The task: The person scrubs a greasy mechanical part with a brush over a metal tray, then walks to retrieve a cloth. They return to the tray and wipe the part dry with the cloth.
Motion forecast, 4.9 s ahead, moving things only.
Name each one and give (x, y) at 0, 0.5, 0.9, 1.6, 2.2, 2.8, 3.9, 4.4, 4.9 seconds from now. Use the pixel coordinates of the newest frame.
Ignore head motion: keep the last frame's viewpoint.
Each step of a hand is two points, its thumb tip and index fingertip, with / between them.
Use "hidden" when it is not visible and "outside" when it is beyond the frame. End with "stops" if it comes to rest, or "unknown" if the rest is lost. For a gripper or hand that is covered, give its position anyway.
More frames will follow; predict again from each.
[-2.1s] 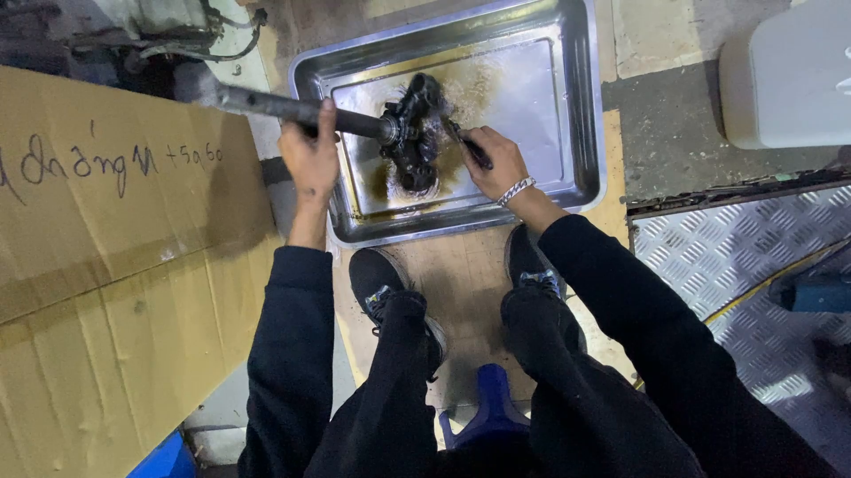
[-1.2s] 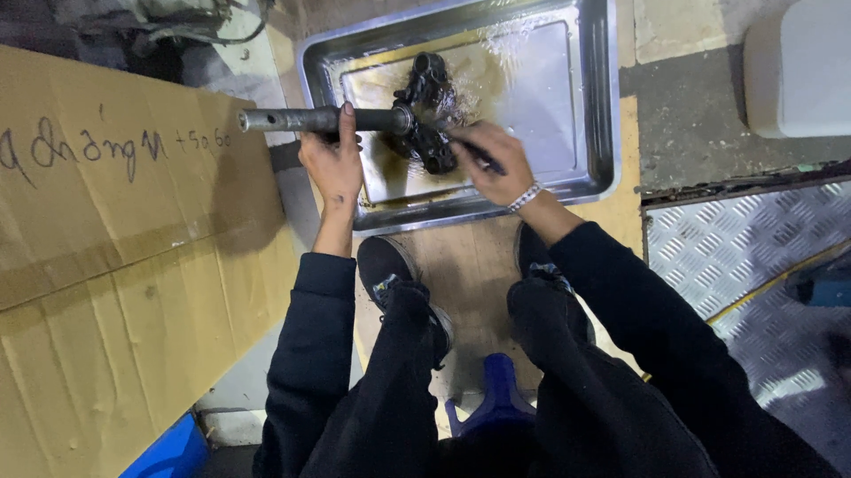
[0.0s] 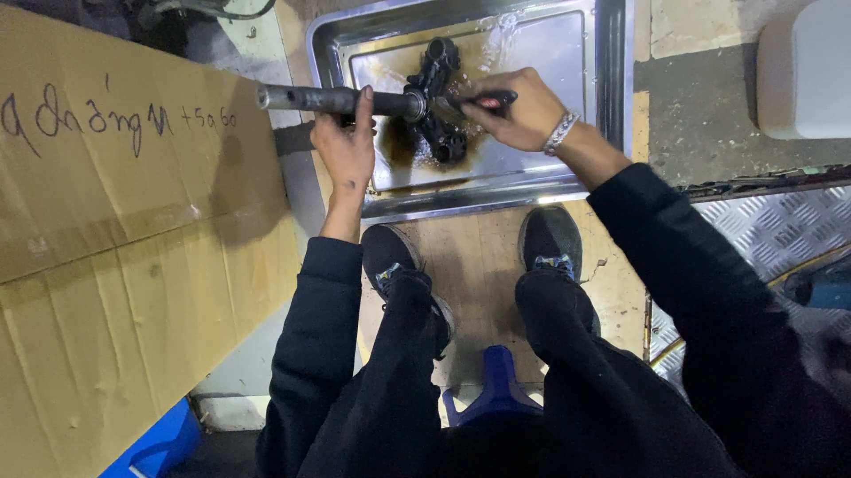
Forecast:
greasy metal steering stem: (388, 104) (395, 101) (396, 101) (395, 102) (399, 101) (400, 101) (403, 92) (401, 92) (408, 95)
black-handled brush: (475, 101) (481, 98) (468, 111) (465, 98) (485, 103) (485, 106) (461, 114) (461, 104) (512, 70)
left hand: (367, 92)/(355, 99) (390, 91)/(376, 101) (391, 91)/(378, 102) (392, 92)/(374, 95) (424, 121)/(409, 102) (429, 116)/(412, 99) (412, 93)/(388, 82) (412, 92)/(387, 81) (417, 98)/(401, 78)
right hand: (462, 106)/(461, 103) (469, 84)/(468, 94) (460, 101)/(463, 120) (453, 98)/(450, 110) (476, 99)/(480, 102) (477, 102)/(480, 106) (456, 118)/(451, 109) (450, 112)/(445, 98) (507, 68)/(509, 60)

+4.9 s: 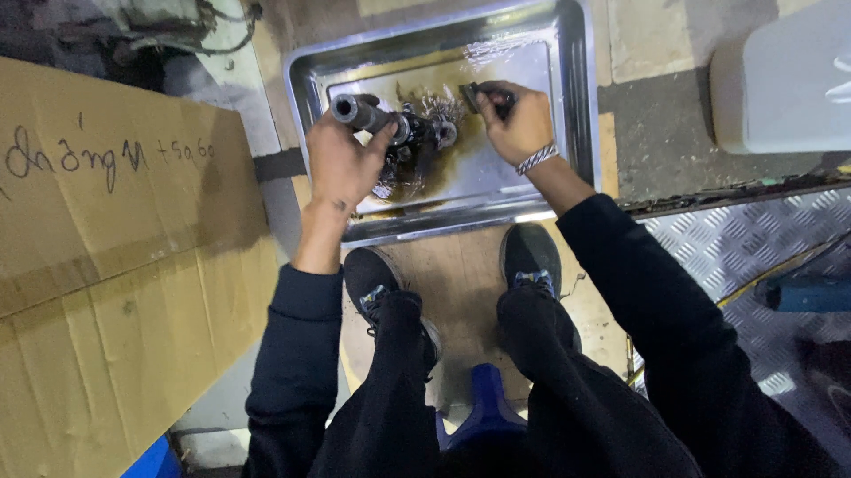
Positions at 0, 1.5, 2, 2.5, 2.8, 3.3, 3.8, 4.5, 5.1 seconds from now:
greasy metal steering stem: (386, 123) (371, 147) (370, 147) (368, 149) (372, 148) (372, 147) (369, 146) (363, 166) (363, 164)
black-handled brush: (485, 97) (447, 121) (411, 125) (460, 131) (464, 143) (450, 162) (439, 170) (417, 110) (415, 113)
left hand: (395, 126)/(379, 108) (375, 161)/(358, 142) (376, 159)/(356, 138) (375, 160)/(358, 141) (375, 156)/(361, 142) (375, 153)/(361, 139) (373, 154)/(357, 140) (363, 192)/(348, 178) (366, 187)/(351, 170)
right hand: (480, 95)/(482, 88) (442, 131)/(431, 120) (412, 142)/(422, 130) (453, 138)/(454, 126) (453, 141)/(455, 145) (437, 165)/(444, 162) (431, 182)/(446, 186) (404, 118)/(403, 115) (404, 115)/(416, 127)

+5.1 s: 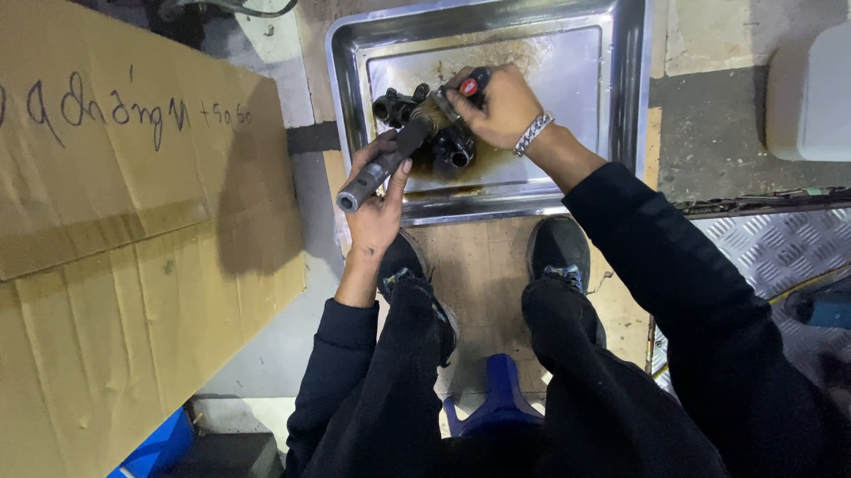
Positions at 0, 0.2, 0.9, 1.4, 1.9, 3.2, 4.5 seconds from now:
greasy metal steering stem: (406, 141) (404, 144) (402, 144) (393, 171) (394, 173) (415, 125) (377, 101)
black-handled brush: (459, 92) (457, 95) (386, 76) (509, 88) (443, 94) (475, 128) (517, 91)
left hand: (406, 164)/(392, 146) (399, 174)/(387, 159) (407, 161)/(389, 139) (367, 223)/(351, 212) (368, 225)/(358, 212) (422, 119)/(396, 121) (391, 93)/(375, 101)
right hand: (448, 93)/(458, 107) (446, 96)/(450, 106) (390, 89)/(413, 84) (500, 82)/(508, 94) (425, 108)/(419, 101) (462, 130)/(463, 119) (505, 91)/(508, 103)

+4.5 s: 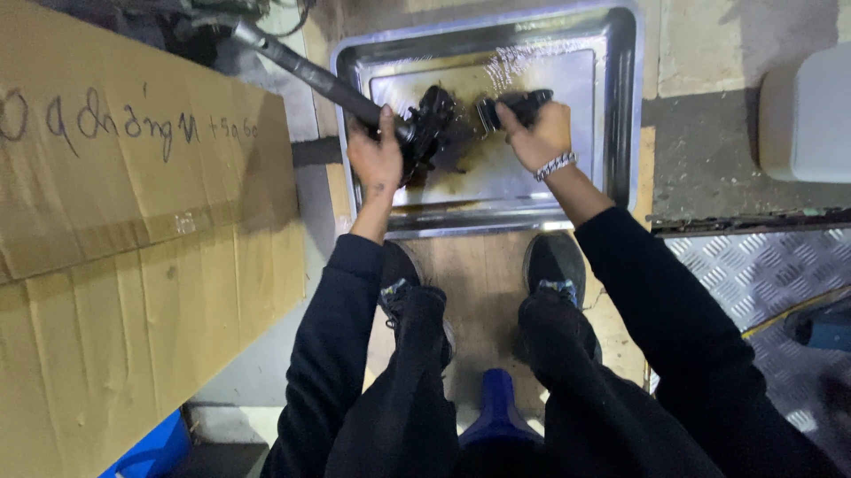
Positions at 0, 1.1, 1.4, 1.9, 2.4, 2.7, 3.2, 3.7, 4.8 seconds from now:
greasy metal steering stem: (375, 116) (423, 130) (421, 141) (415, 147) (415, 144) (418, 141) (423, 134) stops
black-handled brush: (511, 108) (531, 108) (498, 105) (488, 88) (446, 90) (421, 116) (429, 154) (515, 72) (504, 62)
left hand: (389, 108)/(373, 115) (426, 145)/(404, 143) (406, 133)/(395, 119) (362, 191)/(355, 179) (359, 191)/(349, 179) (388, 208)/(380, 193) (405, 213)/(400, 199) (404, 212)/(403, 201) (400, 175)/(383, 154)
right hand: (499, 108)/(503, 119) (528, 102)/(527, 104) (487, 103)/(487, 97) (473, 85)/(476, 103) (432, 92)/(458, 117) (414, 127)/(420, 131) (415, 157)/(412, 148) (507, 62)/(511, 60) (485, 58)/(497, 55)

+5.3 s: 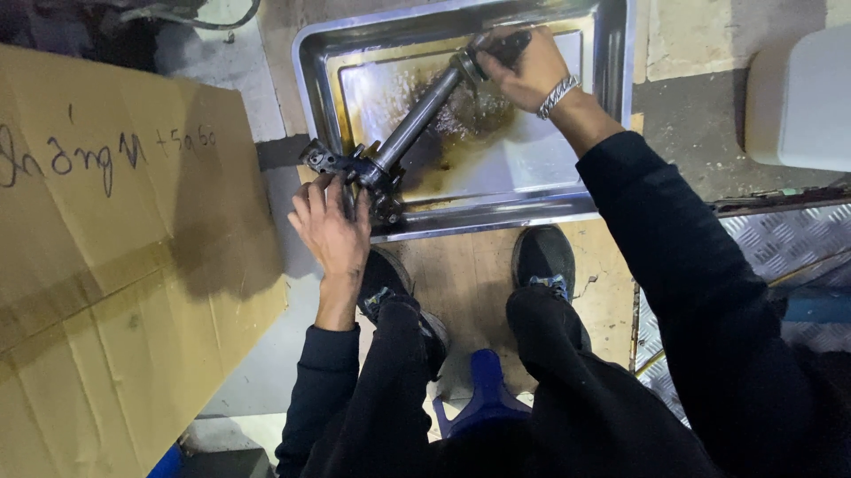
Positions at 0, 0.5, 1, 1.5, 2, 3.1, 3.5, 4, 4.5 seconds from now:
greasy metal steering stem: (404, 135) (406, 134) (402, 136) (402, 141) (409, 142) (431, 133) stops
black-handled brush: (489, 56) (506, 67) (501, 42) (533, 70) (540, 89) (468, 126) (413, 124) (427, 93) (517, 23)
left hand: (362, 191)/(340, 173) (354, 181)/(347, 176) (353, 184)/(344, 179) (301, 147)/(281, 162) (341, 156)/(300, 160) (411, 220)/(390, 200) (417, 220)/(388, 195) stops
right hand: (482, 54)/(479, 52) (497, 55)/(498, 65) (491, 33)/(488, 30) (522, 58)/(527, 77) (528, 81)/(530, 88) (457, 121)/(455, 120) (395, 133)/(435, 153) (414, 100)/(439, 115) (510, 6)/(538, 31)

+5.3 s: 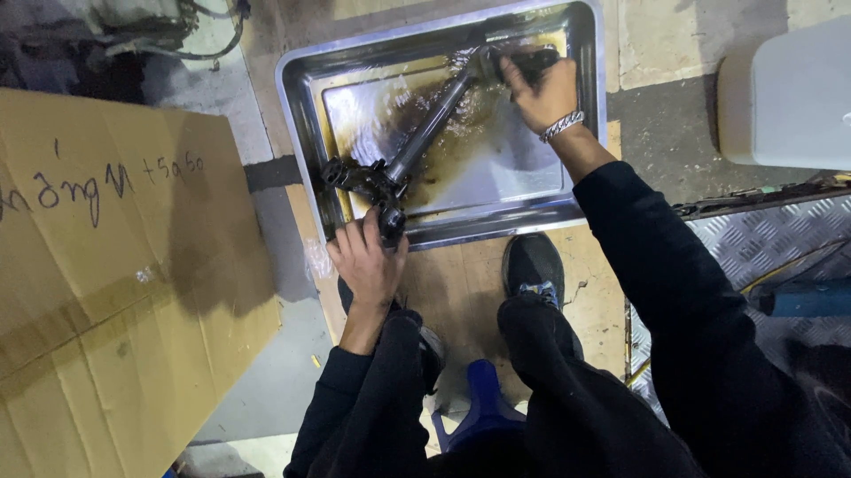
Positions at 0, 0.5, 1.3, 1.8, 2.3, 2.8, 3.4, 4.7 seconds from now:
greasy metal steering stem: (416, 143) (417, 144) (415, 145) (413, 147) (393, 130) (396, 108) (389, 108) (386, 113)
black-handled brush: (511, 64) (485, 41) (503, 50) (488, 95) (496, 46) (406, 123) (426, 137) (351, 160)
left hand: (402, 235)/(372, 210) (401, 233)/(371, 210) (403, 235)/(371, 212) (403, 233)/(371, 210) (342, 169)/(299, 128) (314, 121)/(275, 89) (301, 122)/(274, 79) (268, 135)/(266, 82)
right hand: (502, 57)/(502, 71) (472, 41)/(502, 60) (484, 49)/(485, 48) (473, 89)/(475, 93) (485, 39)/(490, 62) (390, 125)/(401, 136) (410, 134)/(404, 127) (354, 169)/(331, 146)

